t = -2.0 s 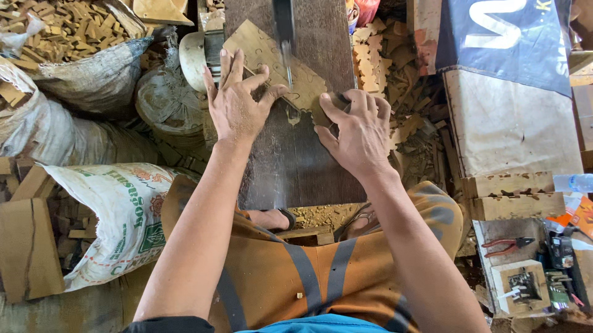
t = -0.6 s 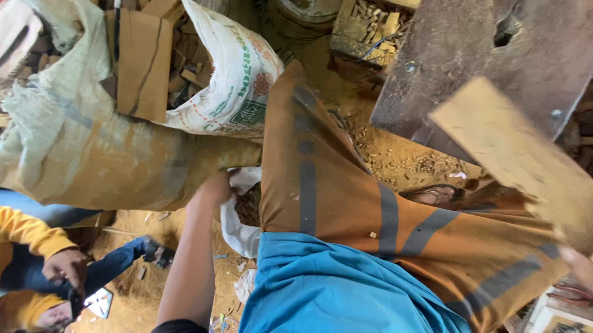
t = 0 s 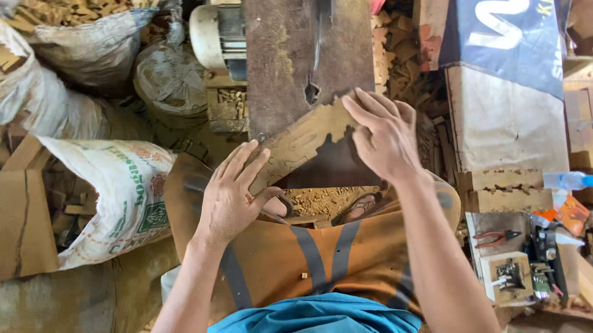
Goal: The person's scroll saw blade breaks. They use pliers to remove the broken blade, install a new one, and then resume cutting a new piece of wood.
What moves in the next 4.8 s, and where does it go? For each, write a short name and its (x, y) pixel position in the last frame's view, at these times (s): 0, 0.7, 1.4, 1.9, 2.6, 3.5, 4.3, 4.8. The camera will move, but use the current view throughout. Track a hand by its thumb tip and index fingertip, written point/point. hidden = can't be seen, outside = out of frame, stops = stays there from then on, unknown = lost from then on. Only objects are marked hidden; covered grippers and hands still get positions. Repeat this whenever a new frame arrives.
wooden board with traced patterns: (301, 141) (305, 117) (309, 116) (307, 116) (311, 111) (300, 99) (288, 71) (292, 91)
left hand: (275, 189)/(267, 153) (295, 164)/(277, 135) (301, 165)/(280, 137) (297, 166)/(281, 139) (301, 165)/(285, 137) (260, 112)/(253, 86) (270, 53)/(267, 30) (251, 78)/(244, 74)
right hand: (359, 129)/(342, 104) (344, 87)/(341, 68) (341, 85)/(338, 68) (343, 81)/(337, 66) (342, 77)/(336, 61) (336, 124)/(338, 85) (302, 128)/(328, 101) (330, 120)/(335, 88)

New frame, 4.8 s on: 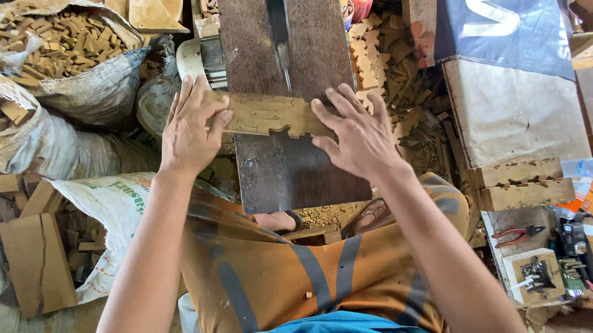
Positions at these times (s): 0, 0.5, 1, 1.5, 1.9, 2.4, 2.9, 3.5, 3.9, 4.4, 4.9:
wooden board with traced patterns: (273, 115) (270, 127) (285, 141) (302, 137) (311, 131) (320, 122) (322, 118) (323, 116) (317, 121) (311, 122) (310, 121)
left hand: (231, 108)/(227, 104) (233, 157)/(230, 139) (258, 194)/(256, 186) (304, 202)/(297, 192) (334, 195)/(323, 181) (365, 174)/(349, 164) (370, 163)/(354, 155) (365, 163)/(352, 155) (348, 177)/(335, 166) (325, 185)/(318, 170) (318, 183)/(312, 168)
right hand: (313, 139)/(315, 107) (313, 106)/(310, 92) (307, 92)/(295, 77) (296, 87)/(282, 76) (291, 85)/(271, 75) (284, 88)/(265, 81) (279, 87)/(259, 78) (287, 84)/(265, 75) (292, 82)/(273, 68) (295, 79)/(285, 65) (295, 87)/(291, 60)

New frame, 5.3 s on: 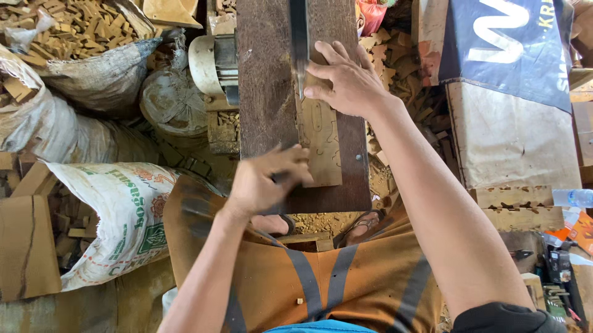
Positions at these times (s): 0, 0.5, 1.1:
wooden board with traced patterns: (319, 128) (320, 128) (319, 112)
left hand: (300, 169)/(305, 168) (301, 88)/(282, 45) (298, 96)/(280, 44)
right hand: (306, 92)/(303, 65) (316, 88)/(315, 59) (330, 163)/(344, 119)

